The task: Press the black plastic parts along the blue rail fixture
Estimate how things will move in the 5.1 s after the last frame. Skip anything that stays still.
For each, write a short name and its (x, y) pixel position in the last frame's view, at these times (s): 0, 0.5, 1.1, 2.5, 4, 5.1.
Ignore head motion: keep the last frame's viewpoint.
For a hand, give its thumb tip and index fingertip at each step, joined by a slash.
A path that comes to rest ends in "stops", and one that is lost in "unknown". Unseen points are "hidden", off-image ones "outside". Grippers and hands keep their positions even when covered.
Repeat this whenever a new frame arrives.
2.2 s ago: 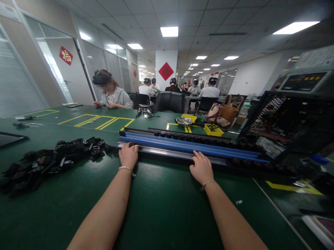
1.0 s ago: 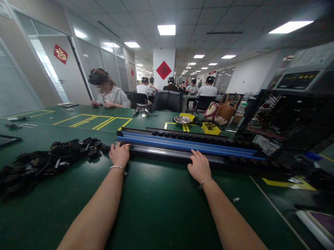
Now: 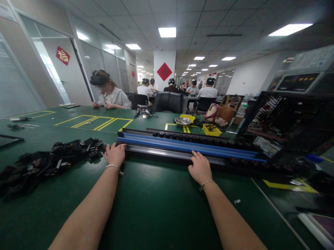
small black plastic part: (118, 144) (115, 144) (113, 143) (90, 143) hidden hidden
left hand: (123, 145)/(125, 145) (120, 144)/(123, 145) (118, 144)/(120, 144) (99, 147)/(97, 145) (172, 155)/(172, 150) (172, 156)/(170, 158)
right hand: (193, 165)/(189, 162) (193, 165)/(189, 162) (193, 165)/(189, 162) (193, 166)/(189, 162) (223, 162)/(225, 156) (220, 162)/(219, 156)

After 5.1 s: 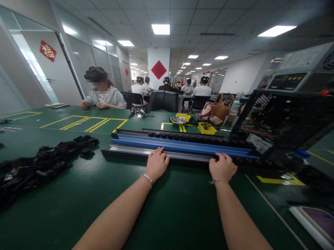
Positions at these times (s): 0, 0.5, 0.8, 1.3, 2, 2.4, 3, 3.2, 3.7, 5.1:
small black plastic part: (216, 158) (216, 158) (215, 157) (215, 157) (215, 157) (214, 157) (214, 157) (213, 157) (211, 157) (209, 157)
left hand: (168, 157)/(167, 158) (168, 157)/(166, 158) (168, 157)/(166, 159) (168, 157)/(166, 159) (168, 157)/(168, 155) (168, 157)/(168, 151) stops
right hand: (216, 161)/(216, 155) (215, 160)/(216, 152) (215, 160)/(216, 153) (215, 160)/(215, 153) (214, 160)/(216, 152) (214, 159)/(215, 152) (212, 160)/(215, 152) (212, 160)/(214, 152) (209, 159)/(212, 152) (208, 158)/(210, 153)

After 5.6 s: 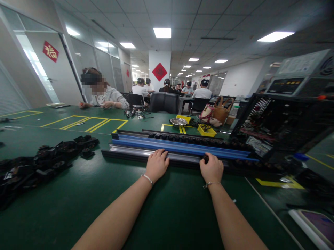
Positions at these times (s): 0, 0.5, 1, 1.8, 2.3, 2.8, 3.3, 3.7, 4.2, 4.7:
small black plastic part: (206, 158) (203, 159) (202, 159) (200, 159) (198, 159) (197, 158) (196, 158) (192, 157) (188, 157) (185, 157)
right hand: (204, 160)/(205, 154) (202, 159)/(203, 153) (202, 159)/(201, 153) (198, 158)/(199, 153) (197, 158)/(197, 153) (195, 158)/(197, 153) (195, 158)/(196, 152) (192, 159)/(192, 152) (191, 160)/(189, 152) (188, 161)/(186, 153)

